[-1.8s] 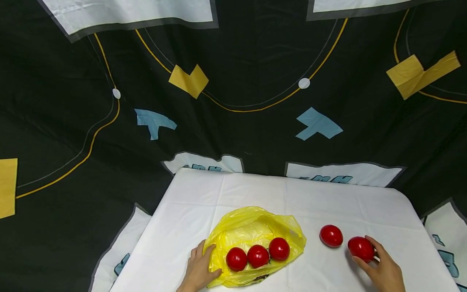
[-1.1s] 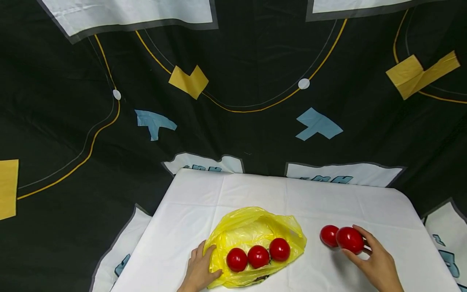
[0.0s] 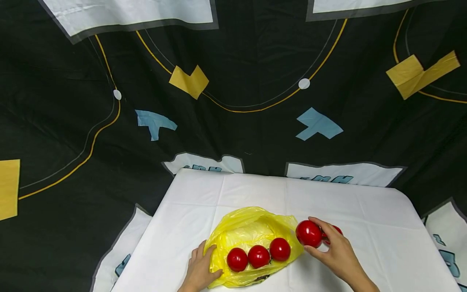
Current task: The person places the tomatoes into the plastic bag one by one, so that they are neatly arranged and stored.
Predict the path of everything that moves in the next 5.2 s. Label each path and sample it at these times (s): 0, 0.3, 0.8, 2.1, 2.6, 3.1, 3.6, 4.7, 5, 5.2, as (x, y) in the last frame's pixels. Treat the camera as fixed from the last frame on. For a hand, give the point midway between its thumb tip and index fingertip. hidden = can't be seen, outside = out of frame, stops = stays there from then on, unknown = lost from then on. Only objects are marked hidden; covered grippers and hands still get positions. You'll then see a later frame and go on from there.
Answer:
red tomato: (309, 234) (298, 234) (274, 237) (246, 238) stops
right hand: (298, 231) (288, 232) (265, 234) (237, 235) (238, 235) (238, 236) (238, 235) (287, 222) (320, 223) (326, 232)

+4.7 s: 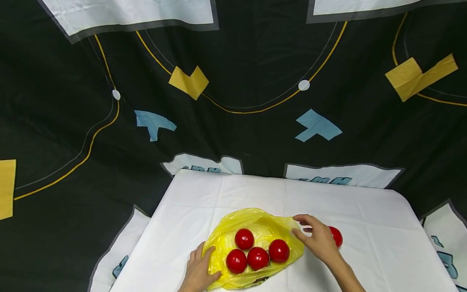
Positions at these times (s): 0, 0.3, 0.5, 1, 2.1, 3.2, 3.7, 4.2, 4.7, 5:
red tomato: (333, 237) (333, 237) (333, 237) (332, 238) (334, 238) (307, 228) (293, 225) (277, 229) (266, 236) (264, 234)
right hand: (286, 223) (320, 225) (325, 234) (329, 239) (328, 237) (302, 228) (287, 225) (271, 229) (259, 234) (257, 232)

